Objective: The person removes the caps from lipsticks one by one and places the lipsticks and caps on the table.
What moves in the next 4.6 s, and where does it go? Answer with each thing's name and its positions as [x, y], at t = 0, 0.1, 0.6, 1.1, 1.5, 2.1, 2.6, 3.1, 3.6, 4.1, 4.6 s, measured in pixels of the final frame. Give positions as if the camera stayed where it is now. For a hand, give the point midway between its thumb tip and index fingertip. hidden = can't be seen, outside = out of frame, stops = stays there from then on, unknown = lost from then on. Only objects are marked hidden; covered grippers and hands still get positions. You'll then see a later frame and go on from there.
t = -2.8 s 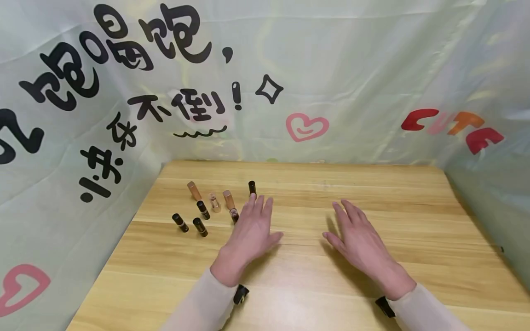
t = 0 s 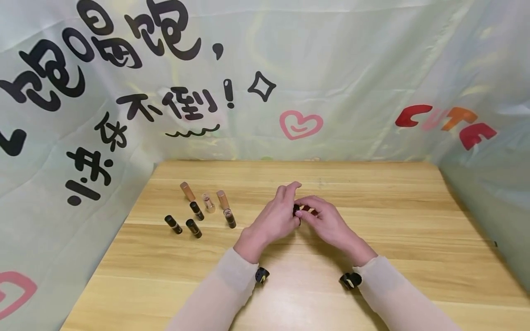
red lipstick with gold sleeve and black base: hidden hidden [304, 214] [306, 215] [307, 215] [310, 212] [310, 211] [312, 211] [313, 209] [308, 194] [299, 190]
black lipstick cap: [296, 210] [298, 210] [308, 205] [315, 208] [316, 207] [319, 202] [319, 201] [321, 199] [325, 196] [343, 186] [337, 188]
left hand: [303, 201] [305, 202] [312, 214] [316, 216] [318, 217] [321, 215] [322, 214] [322, 215] [321, 213] [315, 197] [307, 193]
right hand: [299, 209] [301, 209] [313, 204] [312, 210] [314, 210] [318, 204] [319, 203] [321, 202] [326, 195] [344, 185] [340, 187]

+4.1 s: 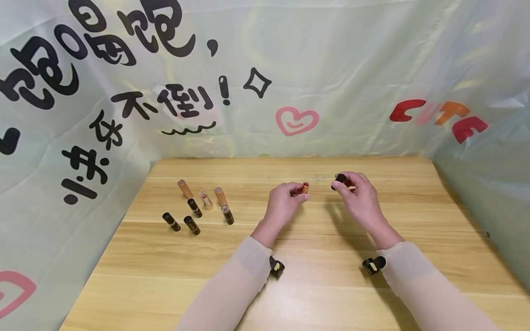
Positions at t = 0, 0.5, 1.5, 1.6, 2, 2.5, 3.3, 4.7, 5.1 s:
red lipstick with gold sleeve and black base: [305, 189] [297, 186] [294, 182] stops
black lipstick cap: [339, 181] [334, 183] [322, 185] [321, 185] [319, 185] stops
left hand: [312, 192] [303, 189] [300, 185] [300, 186] [300, 187] [299, 187] [292, 195] [234, 213] [240, 216]
right hand: [340, 180] [336, 182] [322, 188] [322, 188] [320, 187] [320, 187] [326, 181] [251, 208] [246, 211]

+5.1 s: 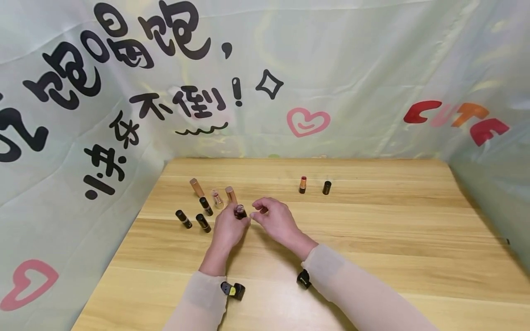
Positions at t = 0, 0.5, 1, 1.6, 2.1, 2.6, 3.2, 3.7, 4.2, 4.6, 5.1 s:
red lipstick with black tube: [240, 215] [251, 212] [266, 207] [285, 205] [294, 204] [294, 206] [297, 207] [299, 207] [299, 207] [301, 203] [300, 197]
clear lipstick cap: [240, 210] [253, 206] [269, 200] [287, 195] [297, 194] [300, 197] [304, 197] [305, 196] [306, 195] [309, 191] [323, 183]
left hand: [250, 215] [261, 214] [274, 209] [292, 207] [300, 209] [306, 211] [308, 213] [311, 211] [312, 213] [312, 208] [308, 203]
right hand: [256, 211] [260, 209] [274, 204] [290, 196] [299, 192] [298, 204] [301, 202] [302, 202] [305, 200] [305, 196] [321, 184]

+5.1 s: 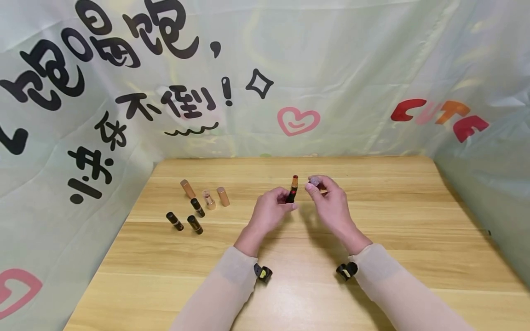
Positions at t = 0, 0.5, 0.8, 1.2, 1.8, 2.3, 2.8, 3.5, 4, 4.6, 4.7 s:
clear lipstick cap: [314, 181] [323, 191] [322, 196] stops
left hand: [299, 202] [301, 195] [304, 198] [303, 200] [301, 201] [301, 201] [299, 203] [287, 204] [267, 206] [212, 207] [207, 209]
right hand: [312, 182] [326, 192] [326, 199] [325, 200] [324, 201] [324, 201] [324, 202] [329, 196] [306, 204] [262, 205] [256, 206]

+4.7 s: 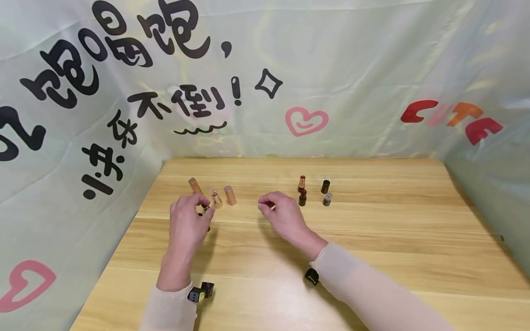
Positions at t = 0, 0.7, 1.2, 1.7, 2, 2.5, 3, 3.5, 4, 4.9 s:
lipstick with copper sleeve and black base: [208, 228] [205, 223] [222, 219] hidden hidden hidden [292, 211] [295, 214] [297, 215] [299, 216]
black lipstick cap: [201, 218] [202, 216] [219, 213] [241, 208] [254, 204] [278, 200] [295, 200] [301, 207] [304, 207] [307, 207]
left hand: [215, 208] [210, 218] [226, 213] [247, 202] [259, 200] [284, 199] [299, 212] [308, 219] [309, 220] [311, 221]
right hand: [263, 205] [234, 216] [236, 215] [246, 208] [257, 206] [281, 201] [300, 201] [302, 211] stops

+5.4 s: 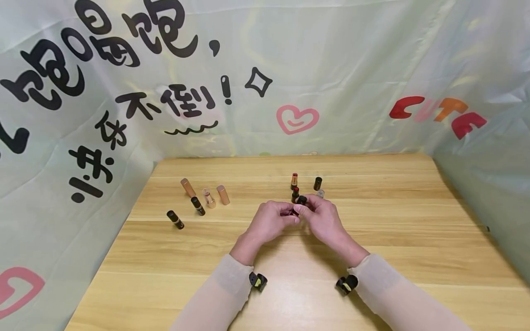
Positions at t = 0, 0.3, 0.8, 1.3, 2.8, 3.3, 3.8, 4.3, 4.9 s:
black lipstick cap: [301, 201] [301, 201] [302, 202] [305, 203] [323, 190] [326, 200] [326, 206] stops
left hand: [305, 217] [305, 216] [307, 218] [308, 217] [298, 209] [303, 211] stops
right hand: [300, 206] [300, 206] [300, 209] [303, 208] [319, 190] [328, 204] [329, 211] stops

